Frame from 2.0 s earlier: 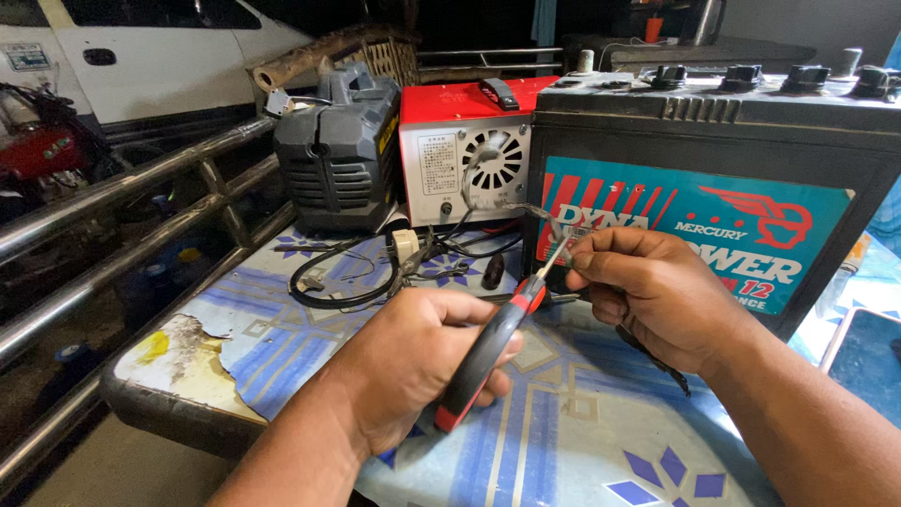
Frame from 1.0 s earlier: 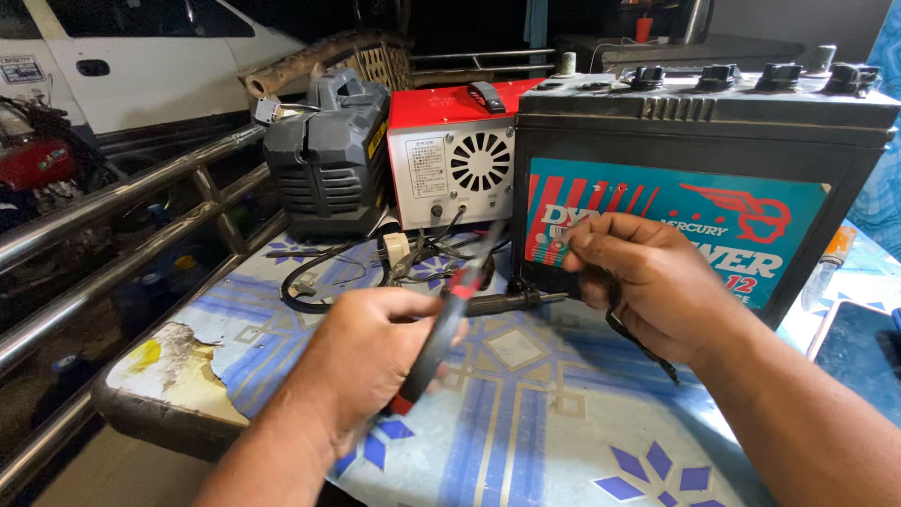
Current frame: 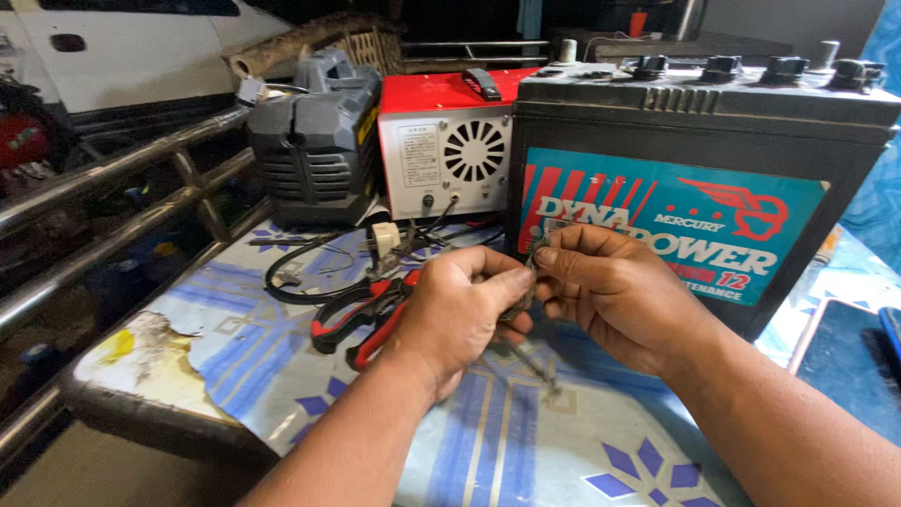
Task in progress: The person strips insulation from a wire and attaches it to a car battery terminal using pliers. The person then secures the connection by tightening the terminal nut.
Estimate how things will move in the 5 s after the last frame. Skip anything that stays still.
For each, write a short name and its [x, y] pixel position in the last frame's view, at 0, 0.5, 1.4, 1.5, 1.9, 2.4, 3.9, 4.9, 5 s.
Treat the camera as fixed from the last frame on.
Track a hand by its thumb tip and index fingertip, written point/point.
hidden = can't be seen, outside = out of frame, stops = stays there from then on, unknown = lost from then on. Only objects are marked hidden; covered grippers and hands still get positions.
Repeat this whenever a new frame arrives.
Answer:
dark cylindrical connector: [482, 265] [482, 265] [482, 265] [482, 265] [482, 265] [482, 265] hidden [525, 268] [523, 269]
thin gray strip: [515, 321] [517, 318] [504, 316] [489, 298] [465, 252] hidden [435, 245] [514, 253] [513, 254]
left hand: [527, 271]/[532, 283] [522, 281]/[524, 293] [480, 271]/[483, 278] [442, 259]/[444, 269] [336, 261]/[331, 267] [408, 281]/[395, 272] [452, 270]/[451, 284] [507, 263]/[508, 272] [506, 266]/[507, 275]
right hand: [551, 251]/[544, 253] [547, 266]/[533, 257] [549, 259]/[544, 253] [551, 254]/[552, 250] [578, 228]/[578, 226] [572, 241]/[565, 237] [470, 278]/[474, 268] [540, 273]/[516, 262] [541, 274]/[518, 261]

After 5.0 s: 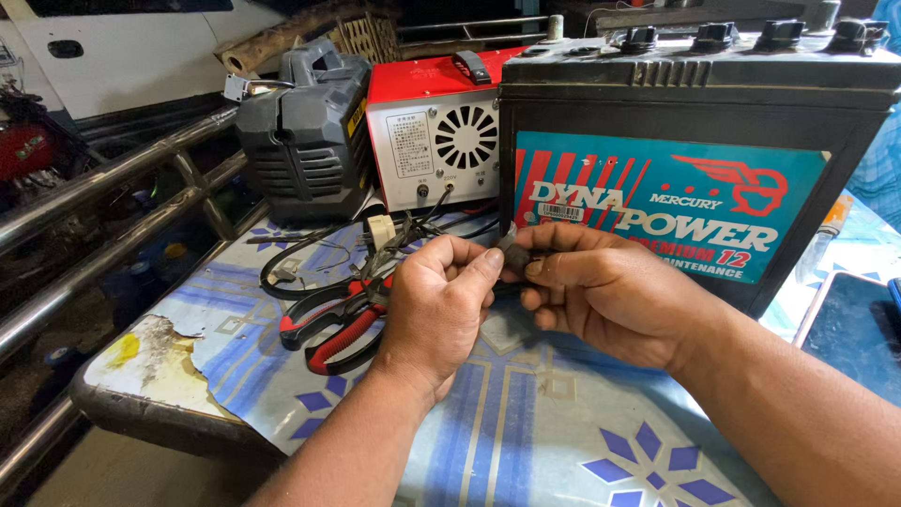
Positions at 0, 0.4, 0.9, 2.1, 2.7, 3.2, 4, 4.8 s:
dark cylindrical connector: [514, 258] [510, 255] [522, 253] [533, 236] [516, 251] [500, 251] [524, 266] [526, 267]
left hand: [498, 255]/[500, 264] [498, 252]/[497, 252] [504, 256]/[506, 255] [492, 251]/[501, 266] [496, 252]/[503, 265] [500, 253]/[506, 283] [505, 259]/[509, 285] [510, 265]/[511, 291]
right hand: [534, 262]/[510, 249] [544, 270]/[517, 242] [550, 249]/[534, 233] [552, 232]/[531, 238] [536, 246]/[527, 232] [526, 255]/[514, 247] [538, 232]/[525, 247] [540, 234]/[526, 251]

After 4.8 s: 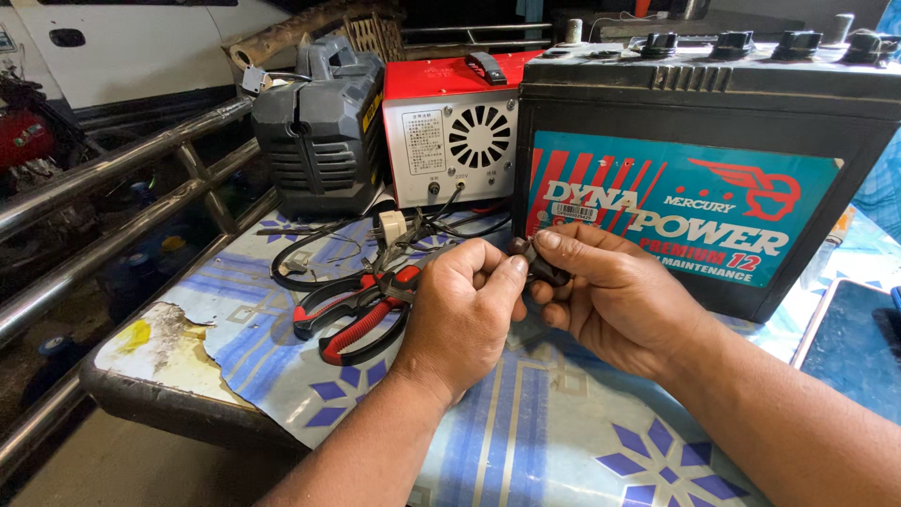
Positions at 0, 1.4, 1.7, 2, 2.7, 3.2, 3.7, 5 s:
dark cylindrical connector: [539, 263] [539, 287] [536, 286] [544, 279] [562, 263] [547, 266] [537, 267] [514, 272]
thin gray strip: [525, 251] [520, 261] [528, 259] [533, 275] [544, 309] [515, 326] [529, 255] hidden
left hand: [521, 261]/[521, 287] [501, 238]/[492, 237] [526, 225]/[518, 228] [553, 260]/[548, 279] [528, 237]/[532, 274] [530, 250]/[543, 264] [528, 255]/[533, 272] [506, 253]/[516, 264]
right hand: [553, 232]/[538, 248] [560, 266]/[544, 264] [553, 279]/[534, 273] [552, 254]/[547, 263] [542, 256]/[535, 250] [554, 239]/[542, 245] [546, 239]/[539, 258] [520, 266]/[504, 269]

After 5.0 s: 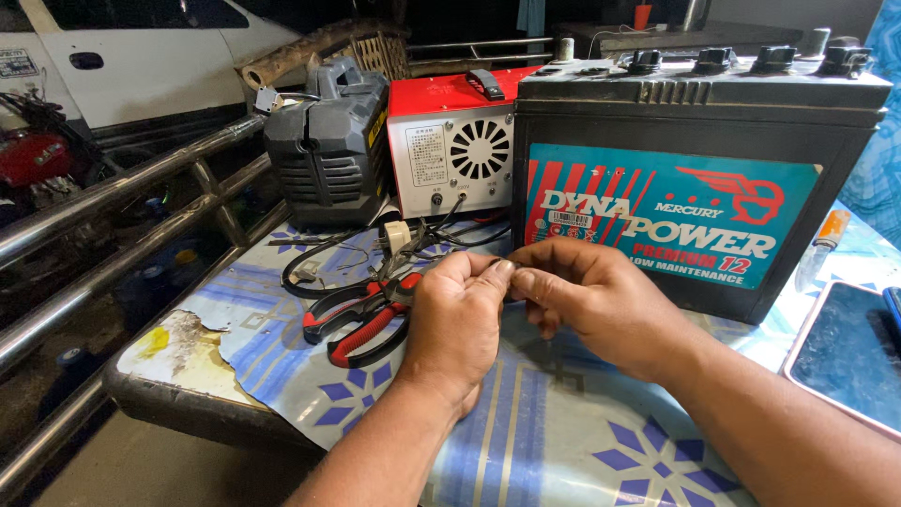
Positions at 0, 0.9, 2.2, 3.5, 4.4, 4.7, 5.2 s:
red and black pliers: [369, 310] [369, 310] [369, 310] [369, 310] [369, 310] [369, 310] [396, 289]
dark cylindrical connector: [514, 282] [531, 262] [542, 275] [519, 269] [515, 275] [516, 272] [528, 262]
left hand: [506, 263]/[515, 274] [518, 272]/[521, 293] [521, 269]/[518, 269] [514, 271]/[521, 293] [520, 270]/[520, 296] [515, 277]/[519, 297] [428, 306]/[424, 300]
right hand: [519, 276]/[504, 279] [554, 236]/[544, 271] [548, 250]/[552, 302] [535, 256]/[521, 280] [528, 268]/[518, 299] [535, 263]/[523, 285] [548, 251]/[533, 266]

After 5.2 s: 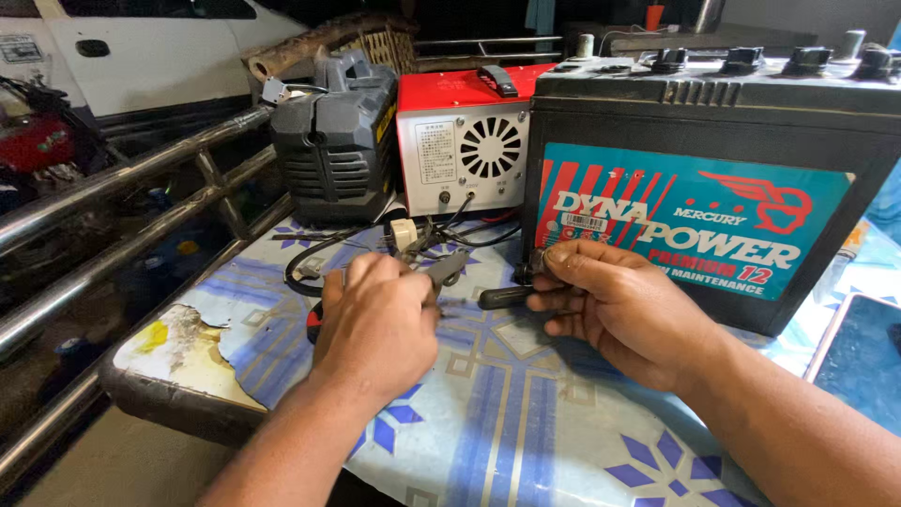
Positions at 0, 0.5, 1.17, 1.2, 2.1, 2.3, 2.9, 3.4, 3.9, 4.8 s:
dark cylindrical connector: [542, 263] [528, 275] [521, 277] [522, 277] [516, 284] [560, 253] [547, 282] [548, 266] [588, 137] [595, 246]
thin gray strip: hidden [513, 284] [513, 294] [513, 294] [501, 297] [486, 268] [406, 299] [494, 307] [507, 298] [534, 277]
left hand: [439, 306]/[434, 300] [518, 293]/[508, 292] [498, 283]/[496, 290] [499, 283]/[496, 290] [476, 269]/[479, 282] [414, 248]/[424, 251] [367, 184]/[366, 191] [488, 255]/[487, 257] [513, 242]/[499, 218] [417, 251]/[412, 238]
right hand: [562, 253]/[547, 267] [551, 260]/[524, 277] [544, 266]/[518, 284] [544, 267]/[518, 284] [541, 277]/[520, 299] [581, 231]/[560, 255] [550, 281]/[556, 294] [562, 260]/[548, 270] [595, 146]/[585, 145] [596, 244]/[601, 272]

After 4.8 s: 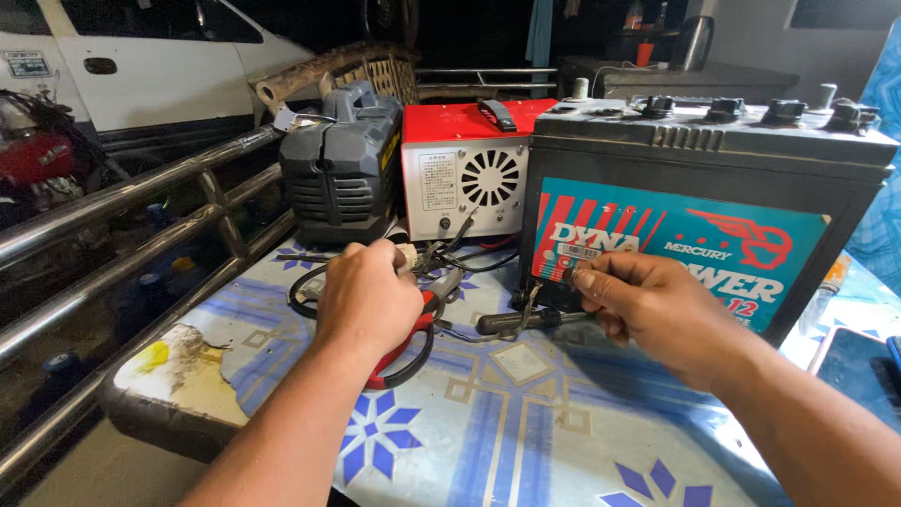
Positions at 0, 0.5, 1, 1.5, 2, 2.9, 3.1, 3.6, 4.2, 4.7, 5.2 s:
dark cylindrical connector: [579, 275] [572, 289] [567, 292] [562, 292] [562, 284] [559, 305] [546, 325] [538, 328] [536, 320] stops
thin gray strip: [427, 259] [427, 259] [427, 252] [427, 247] [477, 250] [545, 327] [537, 348] [536, 362] [532, 369] stops
left hand: [407, 274]/[402, 262] [335, 261]/[338, 250] [419, 255]/[400, 237] [424, 267]/[406, 239] [450, 261]/[453, 265] [474, 275]/[473, 274] [536, 287]/[543, 310] [522, 296]/[520, 307] [524, 301]/[525, 313] stops
right hand: [579, 274]/[583, 300] [569, 286]/[573, 315] [570, 291]/[568, 314] [564, 294]/[563, 316] [579, 272]/[560, 290] [572, 292]/[541, 310] [562, 314]/[528, 337] [554, 315]/[529, 339] [559, 307]/[535, 326] [557, 310]/[531, 330] [554, 310]/[531, 334]

